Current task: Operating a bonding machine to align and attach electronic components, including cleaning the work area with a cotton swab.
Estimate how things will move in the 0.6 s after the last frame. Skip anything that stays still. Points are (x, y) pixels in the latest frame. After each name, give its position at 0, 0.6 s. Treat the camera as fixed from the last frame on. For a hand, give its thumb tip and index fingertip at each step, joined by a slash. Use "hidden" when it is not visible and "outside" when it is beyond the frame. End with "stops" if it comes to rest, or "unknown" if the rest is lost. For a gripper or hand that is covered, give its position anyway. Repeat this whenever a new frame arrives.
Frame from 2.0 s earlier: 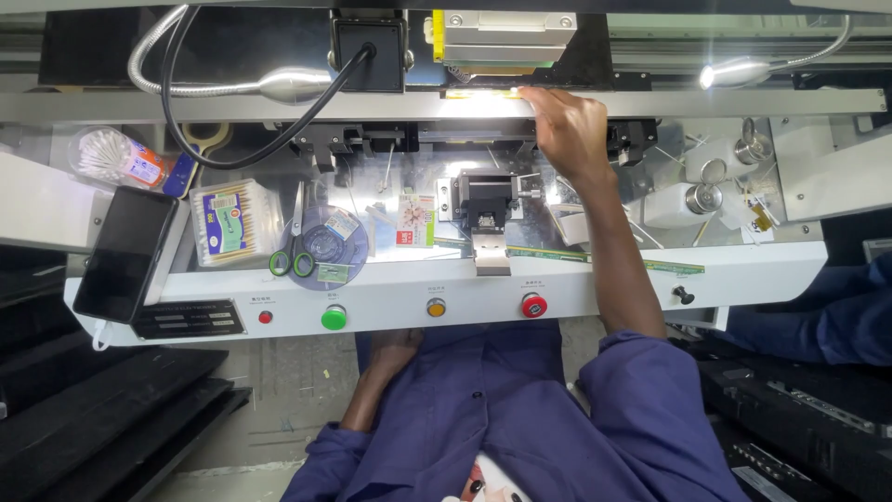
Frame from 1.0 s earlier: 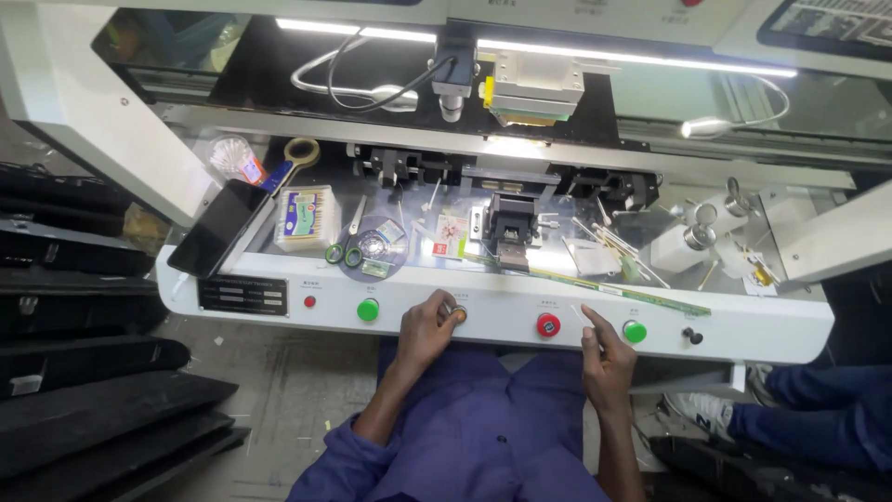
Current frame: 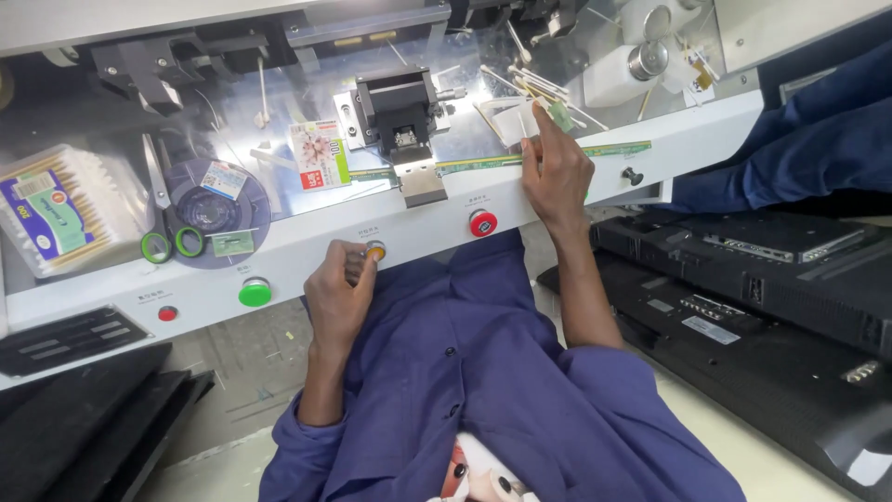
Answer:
right hand: (533, 139)/(537, 110) outside

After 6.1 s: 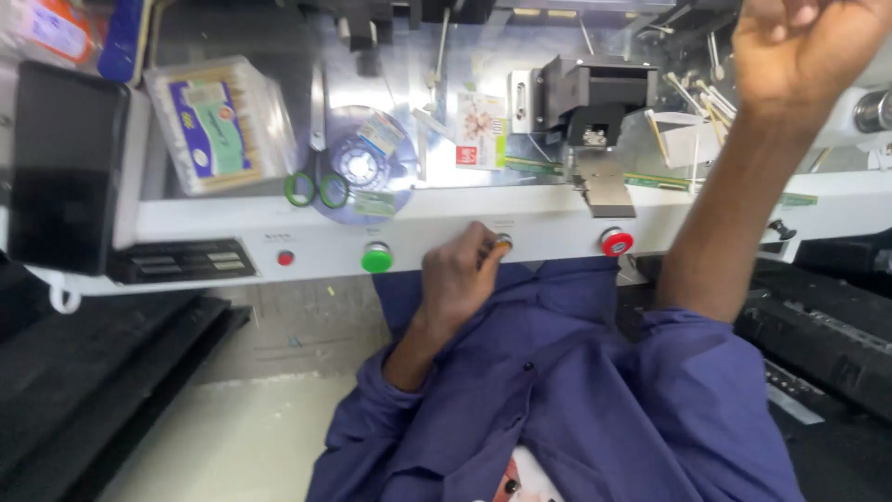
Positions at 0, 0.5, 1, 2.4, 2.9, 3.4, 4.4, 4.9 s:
cotton swab: (694, 159) (694, 159) (694, 159) (689, 165) (891, 160) outside (882, 132) (698, 24)
left hand: (507, 250)/(490, 250) (495, 258)/(474, 261) (487, 262)/(466, 266) (504, 259)/(490, 255) (510, 259)/(496, 256) (511, 258)/(500, 258) (508, 260)/(495, 256) (509, 262)/(492, 260)
right hand: outside/(841, 13) (766, 92)/(762, 46) (757, 132)/(759, 91) (687, 179)/(694, 186) outside outside (891, 160)/(885, 125) (735, 50)/(716, 23)

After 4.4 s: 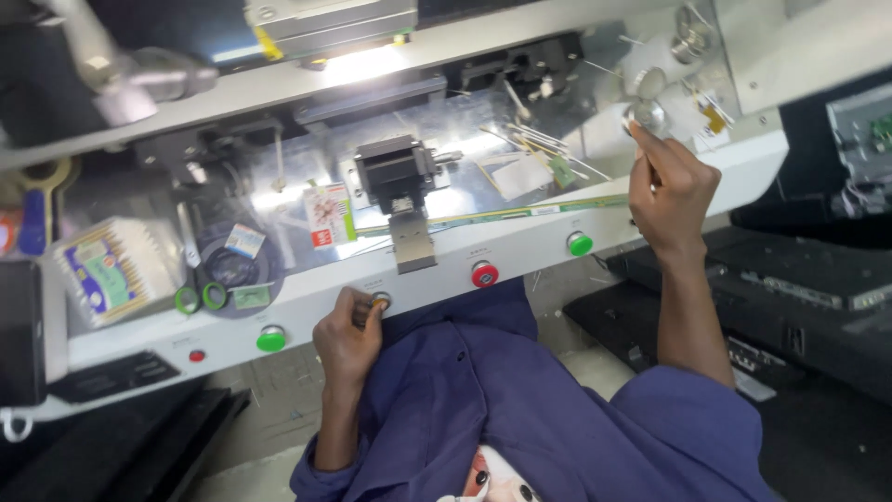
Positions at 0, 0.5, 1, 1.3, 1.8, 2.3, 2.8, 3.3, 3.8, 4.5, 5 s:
cotton swab: (631, 128) (432, 91) (382, 47) (367, 48) (377, 39) (393, 40) (374, 45) (360, 50) (643, 122) (589, 111) (343, 53)
right hand: (644, 150)/(624, 125) (461, 106)/(430, 94) (413, 46)/(375, 44) (399, 48)/(359, 44) (401, 45)/(361, 41) (413, 42)/(366, 40) (400, 51)/(357, 43) (402, 56)/(356, 44) (649, 136)/(637, 113) (600, 128)/(582, 107) (377, 65)/(338, 52)

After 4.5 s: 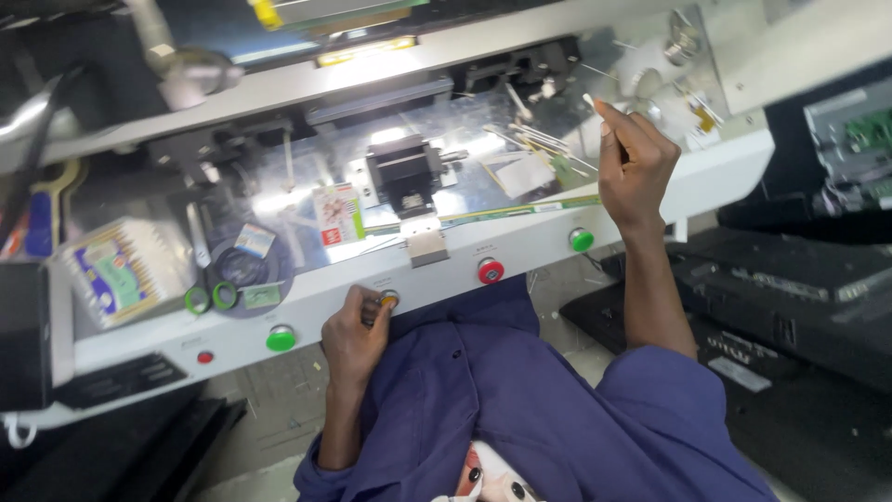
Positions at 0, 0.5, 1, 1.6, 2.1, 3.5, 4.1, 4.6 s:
cotton swab: (594, 107) (351, 55) (361, 55) (414, 38) (530, 149) hidden hidden hidden
black and gold flex chip film: hidden hidden hidden hidden hidden (378, 298) (464, 254) (462, 248)
left hand: (391, 302)/(376, 300) (391, 304)/(376, 307) (392, 303)/(376, 306) (391, 303)/(376, 305) (384, 308)/(368, 308) (365, 309)/(362, 302) (403, 274)/(393, 242) (413, 239)/(406, 226)
right hand: (606, 123)/(589, 103) (390, 64)/(353, 52) (398, 60)/(361, 50) (457, 50)/(419, 37) (543, 162)/(533, 134) (387, 328)/(382, 280) (471, 265)/(479, 253) (472, 246)/(484, 245)

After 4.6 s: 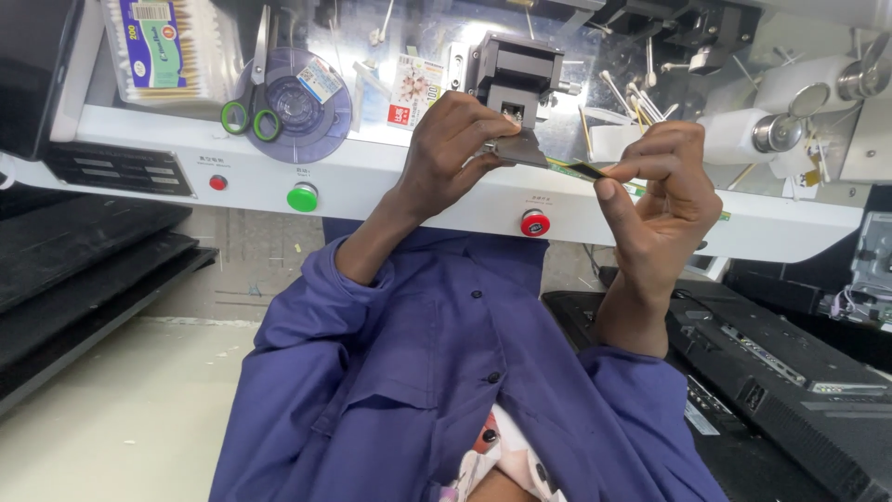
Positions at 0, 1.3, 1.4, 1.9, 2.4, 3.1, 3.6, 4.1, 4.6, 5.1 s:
metal clamp plate: (519, 148) (505, 156) (505, 157) (508, 151) (522, 136) (524, 128) (531, 122) (539, 104) (541, 97) (546, 85)
black and gold flex chip film: (585, 170) hidden hidden hidden (610, 142) (541, 124) (540, 109) (548, 80) (551, 72) (564, 58)
left hand: (508, 145)/(514, 127) (483, 156)/(481, 143) (482, 156)/(481, 144) (486, 152)/(487, 137) (523, 140)/(527, 117) (533, 140)/(530, 115) (534, 133)/(524, 106) (541, 120)/(526, 91) (543, 114)/(527, 85) (547, 106)/(536, 82)
right hand: (603, 171)/(607, 177) (571, 113)/(562, 118) (571, 113)/(561, 118) (579, 112)/(571, 117) (628, 146)/(632, 142) (555, 120)/(559, 125) (555, 111)/(565, 115) (559, 75)/(574, 87) (561, 64)/(578, 82) (590, 45)/(592, 40)

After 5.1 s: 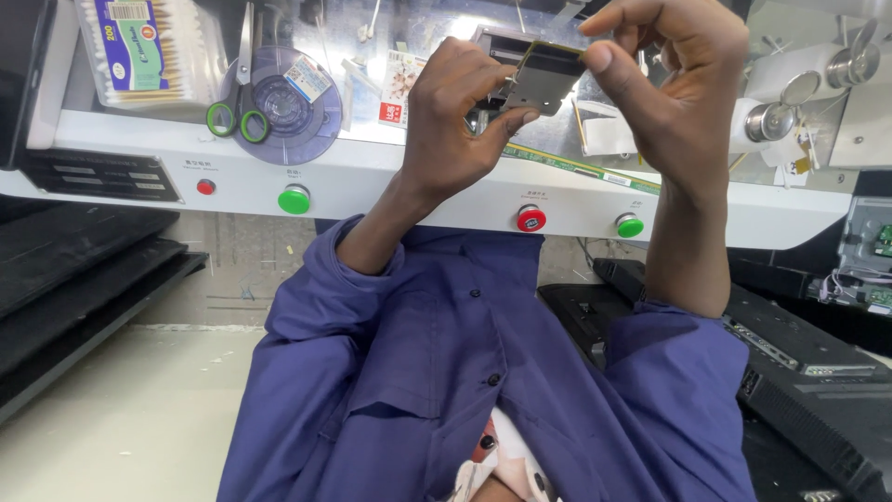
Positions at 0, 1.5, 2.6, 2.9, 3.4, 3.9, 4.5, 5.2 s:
black and gold flex chip film: (556, 57) (564, 45) (555, 51) (557, 50) (544, 49) (543, 47) (530, 50) (555, 51)
right hand: (583, 45)/(584, 39) (624, 57)/(624, 49) (596, 45)/(578, 38) (603, 47)/(587, 37) (580, 48)/(564, 35) (584, 35)/(561, 29) (545, 42)/(539, 35) (587, 59)/(576, 40)

